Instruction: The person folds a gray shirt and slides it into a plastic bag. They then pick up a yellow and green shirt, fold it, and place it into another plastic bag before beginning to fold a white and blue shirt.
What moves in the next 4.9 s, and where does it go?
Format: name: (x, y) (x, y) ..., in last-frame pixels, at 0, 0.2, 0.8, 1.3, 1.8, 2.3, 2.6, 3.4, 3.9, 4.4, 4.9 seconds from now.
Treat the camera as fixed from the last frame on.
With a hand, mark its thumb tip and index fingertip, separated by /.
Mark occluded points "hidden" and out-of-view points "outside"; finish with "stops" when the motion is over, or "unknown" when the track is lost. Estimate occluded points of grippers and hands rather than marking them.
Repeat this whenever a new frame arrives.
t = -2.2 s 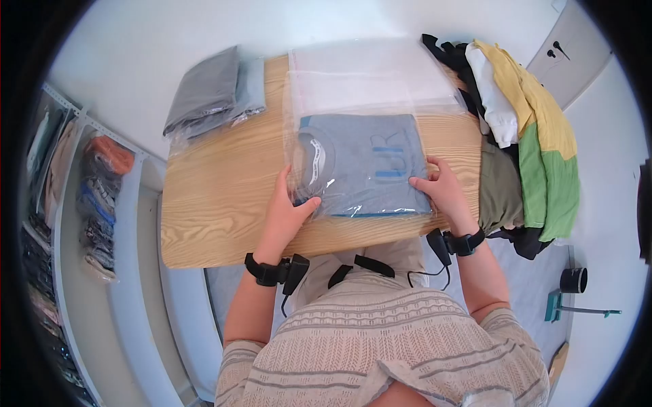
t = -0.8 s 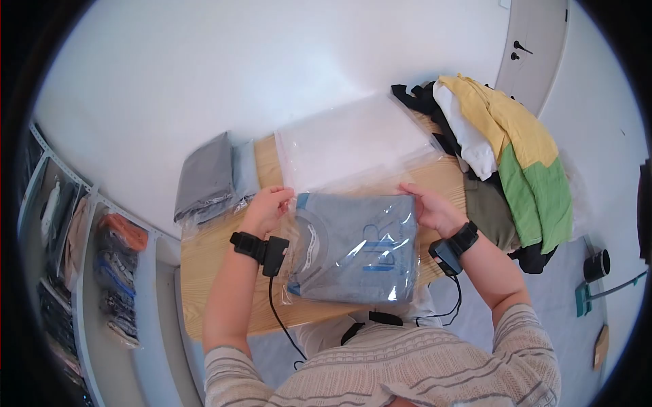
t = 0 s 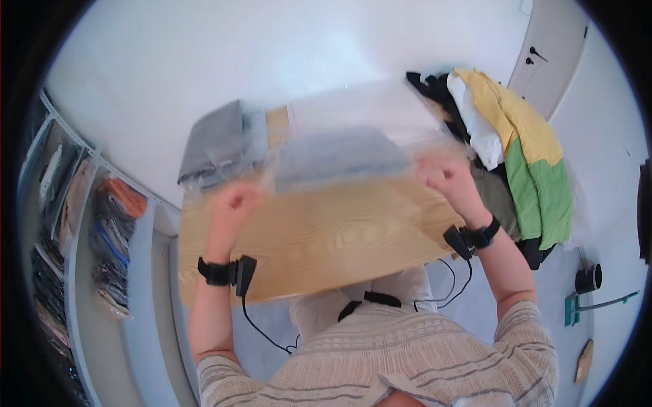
gray shirt in clear plastic bag: (341, 158) (342, 189) (344, 206) (343, 204) (342, 206) (337, 203) (335, 197) (332, 198) (334, 197) stops
left hand: (256, 202)/(254, 194) (285, 276)/(287, 259) (289, 287)/(293, 271) (280, 267)/(287, 268) (279, 240)/(280, 253) (279, 241)/(278, 251) (311, 253)/(297, 211) (330, 237)/(327, 199) (328, 213)/(325, 181) stops
right hand: (423, 175)/(419, 168) (423, 246)/(419, 234) (421, 248)/(412, 243) (416, 229)/(411, 231) (407, 213)/(409, 228) (353, 241)/(348, 217) (346, 242)/(340, 213) unknown

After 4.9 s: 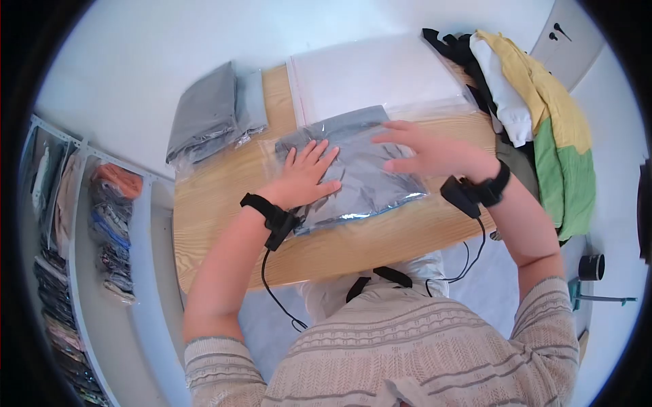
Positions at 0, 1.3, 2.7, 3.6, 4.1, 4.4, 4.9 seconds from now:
gray shirt in clear plastic bag: (348, 168) (355, 204) (366, 184) (369, 199) (370, 200) (366, 201) (370, 208)
left hand: (337, 186)/(333, 151) (313, 254)/(311, 237) (276, 214)/(283, 209) (301, 203)/(304, 208) (300, 203)/(304, 209) (295, 192)/(302, 196) (305, 208)/(312, 201)
right hand: (391, 183)/(371, 140) (432, 218)/(416, 198) (448, 180)/(440, 175) (432, 188)/(428, 189) (430, 197)/(425, 191) (433, 197)/(425, 198) (435, 205)/(420, 201)

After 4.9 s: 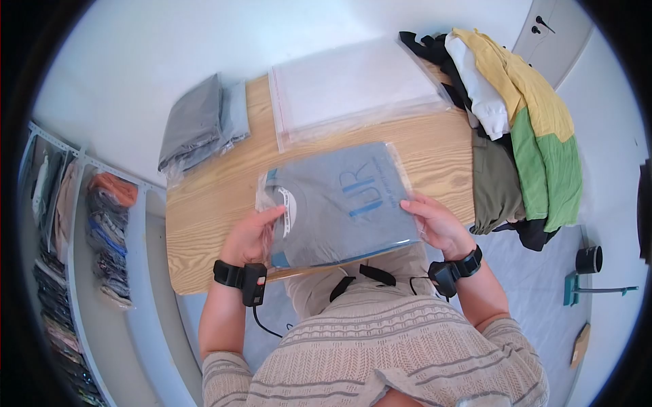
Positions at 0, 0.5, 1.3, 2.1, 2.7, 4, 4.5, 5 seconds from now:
gray shirt in clear plastic bag: (339, 205) (303, 203) (189, 112) stops
yellow and green shirt: (535, 127) (535, 127) (535, 127) (535, 127) (543, 115) (319, 187) (343, 194) (358, 195)
left hand: (280, 207)/(288, 201) (243, 191)/(243, 189) (176, 126)/(181, 127) (255, 164)/(259, 158) (261, 164)/(264, 160) (255, 195)/(255, 163) (262, 180)/(266, 157) (265, 175)/(267, 160)
right hand: (403, 198)/(389, 196) (419, 191)/(404, 197) (427, 193)/(414, 189) (455, 178)/(445, 171) (538, 90)/(535, 84) (463, 37)/(446, 38) (433, 194)/(441, 166) (429, 197)/(435, 176)

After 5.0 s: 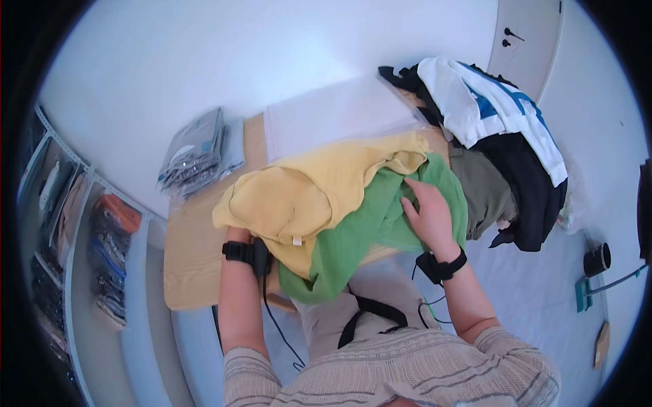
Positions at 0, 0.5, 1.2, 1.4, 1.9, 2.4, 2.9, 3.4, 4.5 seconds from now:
left hand: (257, 190)/(260, 180) (246, 238)/(245, 227) (324, 352)/(330, 339) (329, 349)/(337, 337) (317, 358)/(319, 342) (324, 370)/(315, 341) (316, 353)/(308, 334) (322, 372)/(313, 346) (307, 376)/(302, 367)
right hand: (408, 202)/(410, 180) (405, 204)/(408, 187) (405, 205)/(408, 191) stops

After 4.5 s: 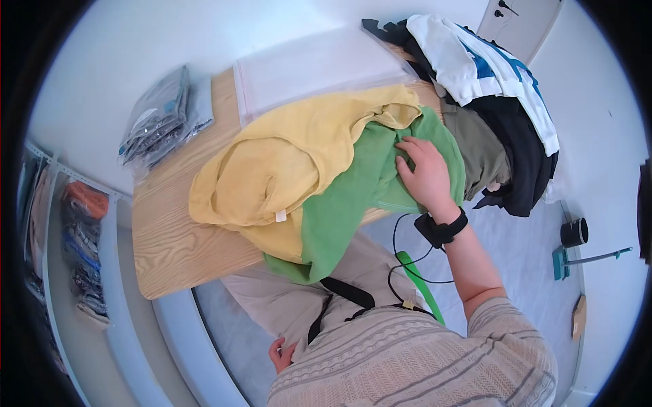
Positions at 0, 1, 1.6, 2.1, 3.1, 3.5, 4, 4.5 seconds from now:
yellow and green shirt: (326, 178) (326, 178) (319, 180) (297, 179) (278, 47) (226, 56) (282, 52) (338, 121)
left hand: (298, 351)/(291, 343) (288, 346)/(286, 324) (198, 212)/(201, 193) (161, 85)/(169, 63) (85, 164)/(98, 166) unknown
right hand: (400, 160)/(402, 148) (399, 158)/(398, 143) (384, 167)/(364, 138) (194, 90)/(205, 67) unknown

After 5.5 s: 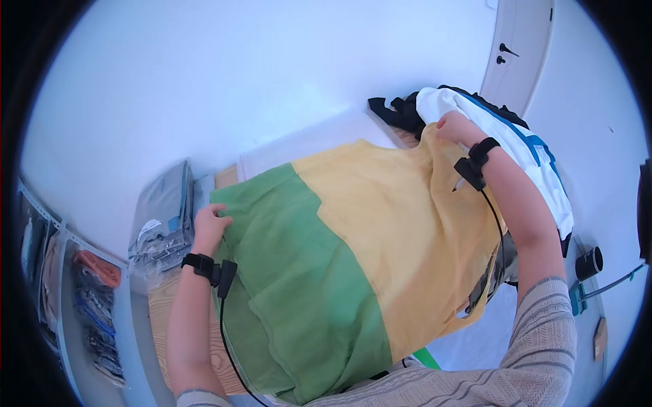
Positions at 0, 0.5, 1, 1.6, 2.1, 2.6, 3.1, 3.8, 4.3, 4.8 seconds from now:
yellow and green shirt: (351, 254) (344, 263) (343, 281) (305, 261) (317, 227) (344, 233) (352, 256) (350, 293) (359, 300) (341, 285)
left hand: (226, 220)/(223, 210) (160, 244)/(158, 235) (170, 295)/(170, 288) unknown
right hand: (439, 136)/(441, 130) (471, 163)/(467, 149) (352, 191)/(335, 176) (511, 42)/(496, 30) (456, 4)/(450, 7) (382, 106)/(386, 106) (376, 137)/(374, 126) (494, 295)/(485, 300) (487, 298)/(485, 296) (469, 262)/(464, 246)

